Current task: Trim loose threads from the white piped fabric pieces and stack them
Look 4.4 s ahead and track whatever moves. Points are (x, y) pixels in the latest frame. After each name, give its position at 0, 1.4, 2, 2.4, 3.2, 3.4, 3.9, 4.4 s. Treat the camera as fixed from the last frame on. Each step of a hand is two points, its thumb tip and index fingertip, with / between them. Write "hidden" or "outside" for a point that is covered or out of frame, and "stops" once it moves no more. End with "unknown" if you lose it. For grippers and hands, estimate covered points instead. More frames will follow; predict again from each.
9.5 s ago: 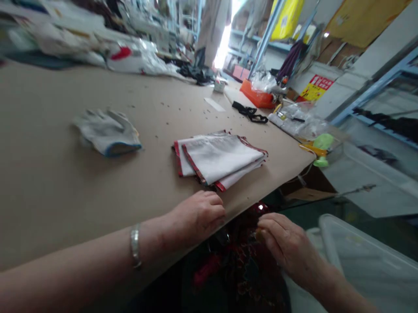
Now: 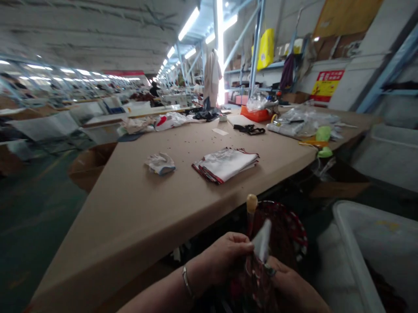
white-backed maroon patterned fabric piece: (260, 256) (254, 222) (256, 218) (257, 217) (251, 221) (242, 215) (283, 174) hidden
left hand: (259, 247)/(249, 254) (244, 228)/(246, 230) (246, 211)/(245, 202) (251, 198)/(251, 192) (245, 229)/(238, 206) (233, 215)/(233, 211) (228, 179)/(222, 178) (217, 183)/(221, 181)
right hand: (263, 287)/(257, 291) (252, 214)/(249, 215) (251, 212)/(248, 216) (251, 213)/(250, 214) (255, 225)/(249, 226) (259, 218)/(257, 216) (288, 184)/(283, 179) unknown

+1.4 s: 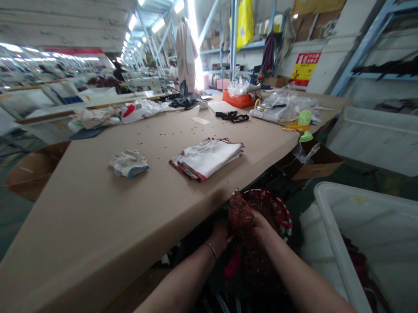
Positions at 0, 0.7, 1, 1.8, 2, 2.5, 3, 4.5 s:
white-backed maroon patterned fabric piece: (240, 214) (242, 212) (242, 212) (237, 214) (227, 209) (268, 165) hidden hidden
white-backed maroon patterned fabric piece: (210, 156) (210, 156) (210, 156) (210, 156) (210, 156) (210, 156) (211, 157) (218, 213)
left hand: (231, 220)/(233, 222) (230, 207)/(230, 196) (235, 194)/(235, 186) (230, 227)/(223, 202) (217, 213)/(217, 208) (207, 178)/(199, 176) (198, 180)/(202, 177) (213, 240)/(214, 242)
right hand: (238, 206)/(235, 208) (236, 205)/(234, 210) (236, 207)/(236, 208) (241, 215)/(236, 217) (245, 209)/(243, 207) (274, 176)/(267, 170) unknown

